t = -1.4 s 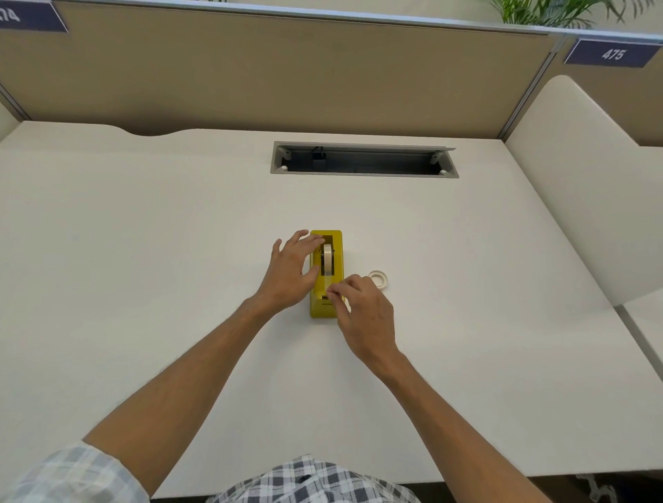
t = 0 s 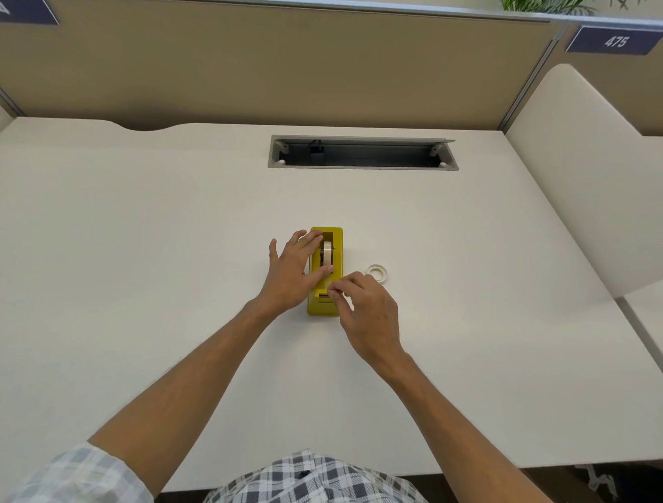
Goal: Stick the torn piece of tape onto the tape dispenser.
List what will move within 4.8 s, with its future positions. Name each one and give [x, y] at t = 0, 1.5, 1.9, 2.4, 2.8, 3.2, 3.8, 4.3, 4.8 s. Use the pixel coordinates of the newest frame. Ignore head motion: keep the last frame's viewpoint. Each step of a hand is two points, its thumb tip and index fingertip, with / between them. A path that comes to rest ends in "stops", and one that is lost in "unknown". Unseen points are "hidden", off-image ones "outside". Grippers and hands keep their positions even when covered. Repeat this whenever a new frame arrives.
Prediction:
right hand: [334, 290]/[333, 287] [338, 269]/[337, 270] [338, 235]/[338, 238] [331, 228]/[332, 230] [330, 230]/[333, 232] [332, 236]/[331, 237] [333, 239]/[332, 241] stops

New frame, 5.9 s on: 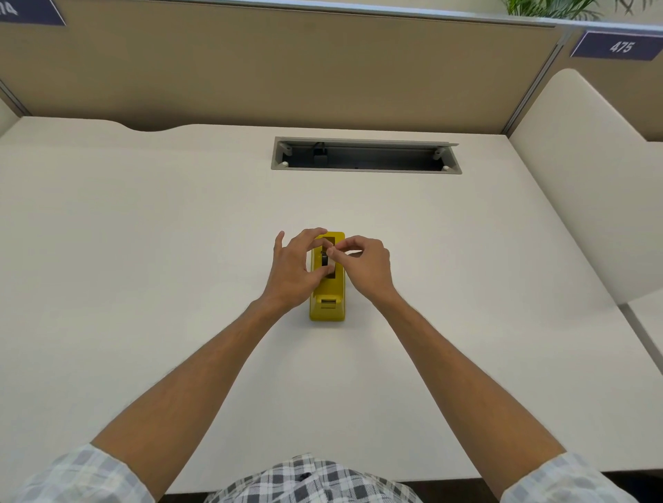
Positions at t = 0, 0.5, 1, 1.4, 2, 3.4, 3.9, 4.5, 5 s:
left hand: [334, 263]/[326, 230] [334, 262]/[325, 230] [333, 261]/[325, 231] [335, 263]/[326, 233] [333, 262]/[332, 237] [335, 263]/[333, 242] [332, 271]/[323, 232] [326, 275]/[314, 236] [330, 270]/[325, 240]
right hand: [330, 249]/[334, 250] [332, 245]/[335, 250] [331, 246]/[334, 249] [331, 251]/[335, 250] [335, 250]/[335, 249] [335, 253]/[336, 249] [329, 267]/[329, 242] [327, 260]/[326, 242] [330, 260]/[330, 242]

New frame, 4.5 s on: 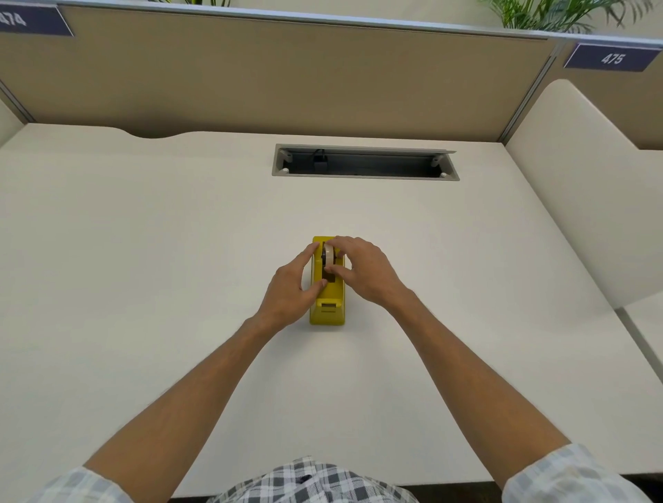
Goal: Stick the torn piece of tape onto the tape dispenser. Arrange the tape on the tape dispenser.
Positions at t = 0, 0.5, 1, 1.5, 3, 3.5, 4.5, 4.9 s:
left hand: [327, 279]/[315, 241] [331, 275]/[326, 245] [332, 267]/[334, 243] [336, 272]/[336, 251] [328, 268]/[330, 241] [328, 270]/[329, 249] stops
right hand: [328, 265]/[326, 247] [331, 265]/[330, 247] [326, 260]/[332, 251] [336, 268]/[336, 254] [323, 253]/[330, 259] stops

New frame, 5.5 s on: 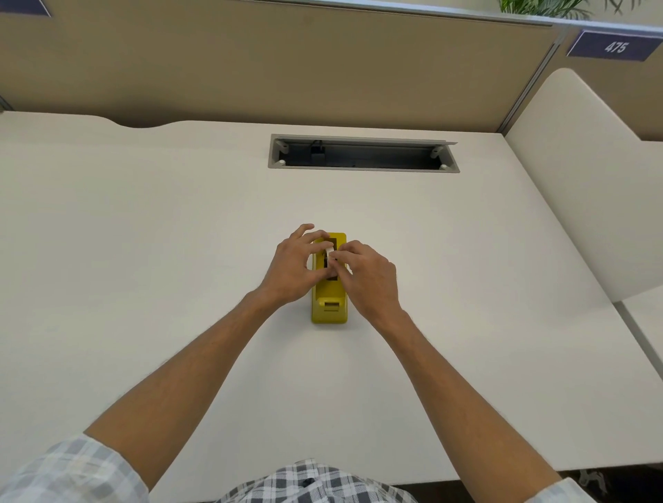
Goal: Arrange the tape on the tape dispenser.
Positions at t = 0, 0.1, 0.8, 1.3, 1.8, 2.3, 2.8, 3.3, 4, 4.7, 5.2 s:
left hand: [338, 267]/[334, 248] [338, 267]/[334, 249] [338, 269]/[333, 246] [321, 279]/[328, 241] [321, 277]/[329, 239] [320, 278]/[324, 239] [322, 277]/[326, 239] [323, 276]/[326, 238] [321, 275]/[314, 244] [329, 301]/[326, 291] [331, 306]/[324, 293]
right hand: [335, 258]/[333, 262] [336, 257]/[334, 263] [335, 257]/[334, 260] [332, 266]/[331, 270] [333, 277]/[333, 277] [334, 289]/[335, 291] [336, 296]/[337, 296] [337, 302]/[337, 303] [337, 307]/[340, 306] [338, 321]/[338, 311] [338, 300]/[341, 292]

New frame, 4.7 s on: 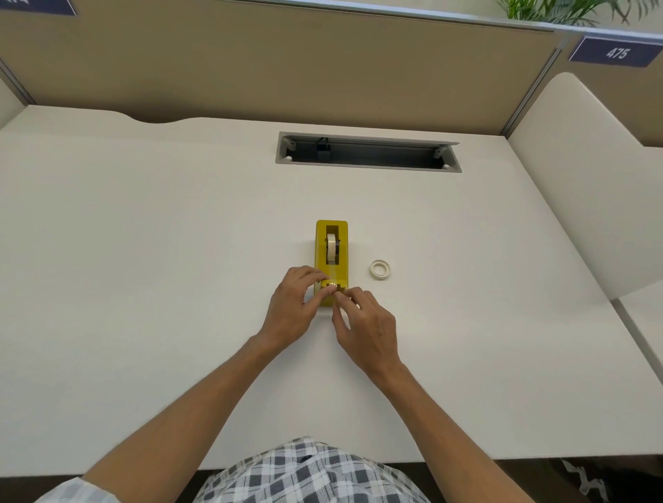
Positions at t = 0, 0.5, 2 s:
right hand: [338, 306]/[338, 296] [338, 285]/[341, 278] [341, 290]/[347, 264]

